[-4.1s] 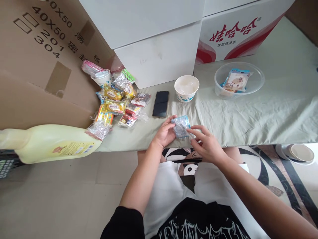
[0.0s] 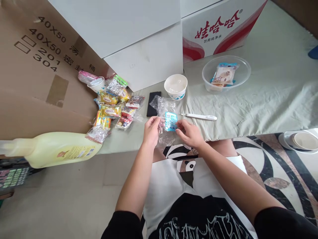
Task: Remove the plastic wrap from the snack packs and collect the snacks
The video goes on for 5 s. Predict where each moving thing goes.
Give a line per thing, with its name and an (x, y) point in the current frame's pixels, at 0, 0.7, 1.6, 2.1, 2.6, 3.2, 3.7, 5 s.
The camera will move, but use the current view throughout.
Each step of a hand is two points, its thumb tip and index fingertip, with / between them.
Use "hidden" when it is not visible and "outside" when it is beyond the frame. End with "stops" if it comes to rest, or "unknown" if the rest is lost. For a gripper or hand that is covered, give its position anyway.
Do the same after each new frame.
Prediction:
blue and yellow snack packs: (171, 121) (179, 116) (193, 115) (192, 114) (186, 120) (197, 116) (201, 114) (230, 95)
clear plastic wrap: (164, 119) (163, 109) (173, 114) (173, 115) (171, 115) (175, 117) (178, 110) (170, 118)
left hand: (163, 116)/(161, 120) (157, 113)/(153, 124) (158, 118)/(155, 124) (158, 118)/(155, 124) (158, 116)/(155, 122) (158, 116)/(155, 123) (166, 91)/(163, 100) (171, 130)/(168, 134)
right hand: (176, 130)/(176, 127) (180, 121)/(182, 118) (195, 125)/(196, 110) (196, 117)/(196, 109) (186, 126)/(190, 107) (205, 109)/(197, 109) (202, 113)/(197, 110) (230, 90)/(236, 80)

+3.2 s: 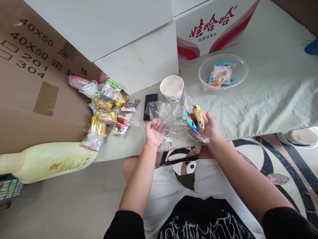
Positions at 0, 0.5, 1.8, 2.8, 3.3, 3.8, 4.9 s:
blue and yellow snack packs: (196, 119) (199, 116) (228, 97) (207, 74) stops
clear plastic wrap: (173, 121) (175, 114) (168, 122) (161, 119) (164, 128) (162, 125) (160, 128)
left hand: (156, 120)/(153, 128) (162, 95)/(160, 105) (170, 134)/(166, 138) (164, 132)/(161, 139) (161, 135)/(155, 139) (142, 125)/(143, 132) (145, 139)/(152, 141)
right hand: (204, 112)/(195, 112) (200, 116)/(195, 113) (229, 92)/(234, 81) (180, 127)/(177, 118) (175, 132)/(180, 111) (180, 127)/(181, 128) (176, 128)/(178, 120)

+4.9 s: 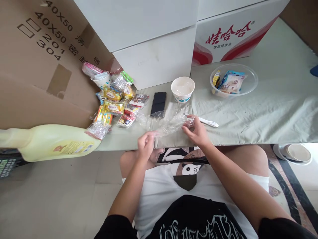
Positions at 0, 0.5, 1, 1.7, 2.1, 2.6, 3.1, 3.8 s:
clear plastic wrap: (166, 124) (164, 127) (164, 126) (164, 140) (173, 135) (176, 139) (174, 139) (173, 139)
left hand: (151, 133)/(157, 136) (141, 126)/(143, 129) (166, 141)/(164, 133) (155, 127)/(157, 127) (163, 121)/(164, 120) (173, 127)/(173, 125) (166, 127)/(169, 127) (166, 127)/(169, 127)
right hand: (182, 126)/(185, 119) (185, 125)/(186, 119) (187, 128)/(182, 123) (185, 126)/(183, 123) (186, 127)/(184, 119) (182, 128)/(181, 125) (185, 126)/(183, 123) (184, 124)/(183, 126)

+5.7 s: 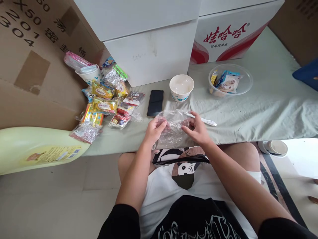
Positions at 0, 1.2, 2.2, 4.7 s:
clear plastic wrap: (174, 129) (177, 130) (173, 124) (183, 80)
red-edged dark snack packs: (134, 98) (134, 98) (134, 98) (176, 115)
clear plastic wrap: (135, 98) (135, 98) (135, 98) (178, 114)
left hand: (168, 122)/(166, 122) (164, 127)/(166, 124) (170, 128)/(171, 127) (174, 114)/(176, 111)

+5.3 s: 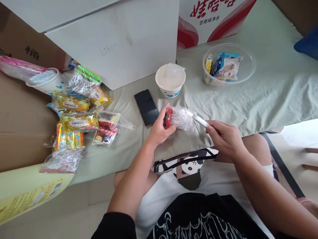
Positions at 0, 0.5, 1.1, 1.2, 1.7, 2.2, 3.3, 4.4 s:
red-edged dark snack packs: (178, 118) (178, 119) (185, 122) (184, 123) (178, 128) (177, 125) (179, 128) (272, 71)
clear plastic wrap: (181, 118) (181, 118) (185, 122) (184, 122) (172, 128) (181, 125) (176, 138) (156, 113)
white craft knife: (200, 120) (196, 124) (214, 112) stops
left hand: (177, 124)/(169, 104) (175, 125)/(170, 104) (187, 132)/(176, 113) (183, 128)/(178, 119) (159, 120)/(155, 120) (155, 124)/(153, 117) (171, 130)/(171, 130) (138, 111)/(141, 123)
right hand: (206, 126)/(201, 126) (195, 125)/(199, 132) (213, 118)/(208, 113) (206, 123)/(200, 117) (186, 126)/(179, 119) (215, 121)/(210, 119) (184, 135)/(186, 133) (257, 82)/(240, 69)

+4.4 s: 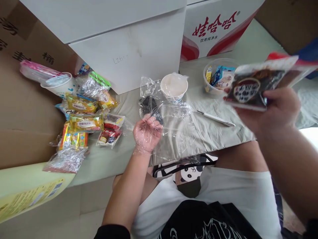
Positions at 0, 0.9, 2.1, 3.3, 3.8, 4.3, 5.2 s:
red-edged dark snack packs: (263, 83) (226, 77) stops
clear plastic wrap: (161, 116) (171, 121) (157, 152) (180, 130) (177, 133) (177, 136) (175, 159)
left hand: (144, 114)/(147, 125) (152, 117)/(151, 127) (134, 130)/(142, 145) (152, 121)/(149, 117) (156, 126)/(153, 119) (148, 122)/(147, 124) (164, 147)/(160, 139)
right hand: (251, 91)/(237, 80) (219, 83)/(224, 71) (168, 147)/(166, 127) (211, 123)/(216, 122) (204, 130)/(206, 119) (208, 126)/(208, 127) (188, 150)/(184, 128)

